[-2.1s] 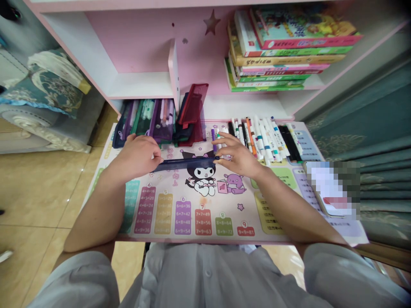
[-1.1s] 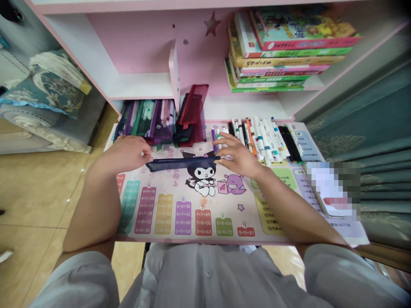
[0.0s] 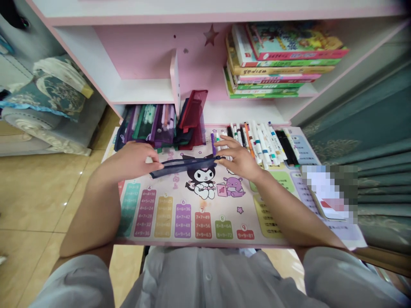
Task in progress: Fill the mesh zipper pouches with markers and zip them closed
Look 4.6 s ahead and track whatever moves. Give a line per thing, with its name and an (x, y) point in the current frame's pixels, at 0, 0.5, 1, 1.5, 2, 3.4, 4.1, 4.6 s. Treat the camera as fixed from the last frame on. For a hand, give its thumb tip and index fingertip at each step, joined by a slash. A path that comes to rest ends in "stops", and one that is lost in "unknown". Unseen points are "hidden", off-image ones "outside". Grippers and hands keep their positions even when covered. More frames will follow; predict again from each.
navy mesh zipper pouch: (185, 166) (185, 171) (195, 190) (208, 185) (207, 184) stops
white marker with green band: (218, 139) (218, 139) (218, 139) (218, 139) (218, 139) (218, 139) (222, 143) (205, 159)
left hand: (163, 165)/(158, 167) (179, 162)/(172, 164) (195, 178)/(190, 184) (205, 176)/(202, 183) (204, 175)/(201, 181) (202, 174)/(200, 181) (198, 174)/(195, 179) (196, 174)/(194, 178)
right hand: (214, 161)/(215, 161) (216, 160)/(214, 160) (214, 158)/(213, 152) (222, 151)/(223, 153) (213, 146)/(215, 149) (214, 156)/(215, 163) (220, 152)/(223, 156) (210, 169)/(213, 177)

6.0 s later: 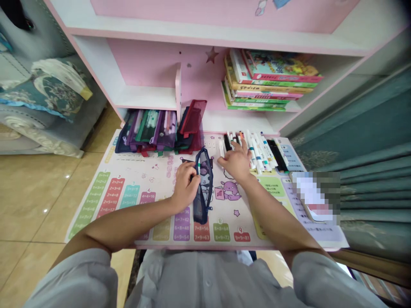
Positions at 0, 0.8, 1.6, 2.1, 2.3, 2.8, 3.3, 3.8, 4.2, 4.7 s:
white marker with pink band: (222, 149) (201, 169) (202, 173) (202, 173) (202, 174) (201, 170) (201, 174) stops
slim white marker: (225, 144) (225, 144) (223, 149) (216, 159) (209, 168) (203, 168) hidden hidden hidden hidden
right hand: (220, 159)/(222, 162) (201, 178)/(205, 182) (223, 157)/(225, 158) (216, 165)/(220, 169) (211, 175)/(215, 180) (203, 176)/(205, 181) (234, 157)/(231, 157) (227, 155)/(232, 152) (226, 155)/(229, 155) (224, 176)/(232, 181)

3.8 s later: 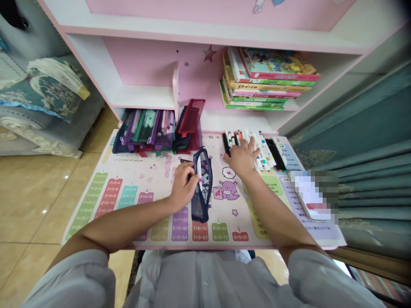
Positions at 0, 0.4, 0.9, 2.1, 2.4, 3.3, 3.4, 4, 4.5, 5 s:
black marker: (226, 145) (227, 146) (219, 163) (199, 173) (201, 177) (203, 176) (203, 175) hidden hidden hidden
white marker with purple band: (230, 140) (230, 140) (230, 140) (230, 140) (230, 140) (222, 144) (225, 146) (217, 174) (209, 166) hidden
right hand: (225, 155)/(230, 152) (224, 154)/(227, 155) (221, 175)/(229, 181) (209, 163)/(209, 166) (220, 152)/(222, 151) (216, 155)/(218, 156) (219, 156)/(221, 160) (209, 185)/(211, 189) (202, 177)/(204, 180) (221, 156)/(224, 153)

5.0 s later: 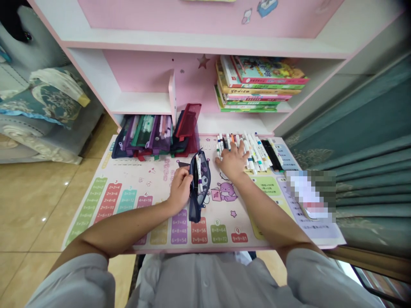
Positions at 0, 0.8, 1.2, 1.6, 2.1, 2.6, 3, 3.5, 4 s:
white marker with dark green band: (218, 146) (206, 165) (198, 168) hidden hidden hidden hidden hidden hidden
white marker with blue band: (221, 143) (221, 143) (221, 143) (221, 143) (217, 147) (212, 154) (206, 169) (200, 172) (198, 176)
right hand: (218, 158)/(222, 156) (209, 174)/(213, 181) (200, 177)/(201, 182) (215, 156)/(217, 158) (218, 158)/(221, 156) (215, 167)/(219, 174) (211, 184)/(216, 192) (201, 183)/(205, 189) (212, 175)/(207, 178)

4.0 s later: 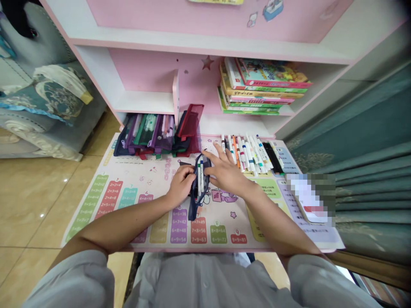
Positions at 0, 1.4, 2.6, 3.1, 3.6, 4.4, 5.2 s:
navy mesh zipper pouch: (199, 185) (199, 173) stops
left hand: (193, 175)/(194, 178) (179, 178)/(181, 177) (179, 181)/(179, 182) stops
right hand: (213, 176)/(208, 178) (185, 184)/(191, 181) (187, 176)/(188, 181) (189, 176)/(190, 180) (190, 176)/(192, 180) (194, 175)/(196, 180) (197, 174)/(200, 180)

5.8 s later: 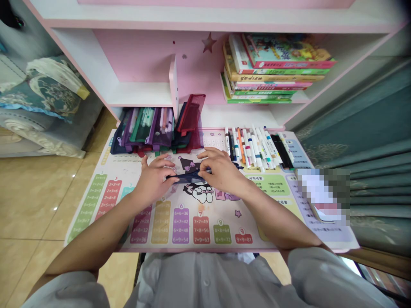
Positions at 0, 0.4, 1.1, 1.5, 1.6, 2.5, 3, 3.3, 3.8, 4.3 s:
right hand: (201, 171)/(204, 178) (202, 172)/(205, 177) (206, 171)/(209, 176) (209, 171)/(212, 175) (209, 171)/(212, 176) (214, 169)/(217, 174) (216, 168)/(219, 173) (217, 168)/(221, 172) (218, 168)/(221, 172) (221, 168)/(225, 171)

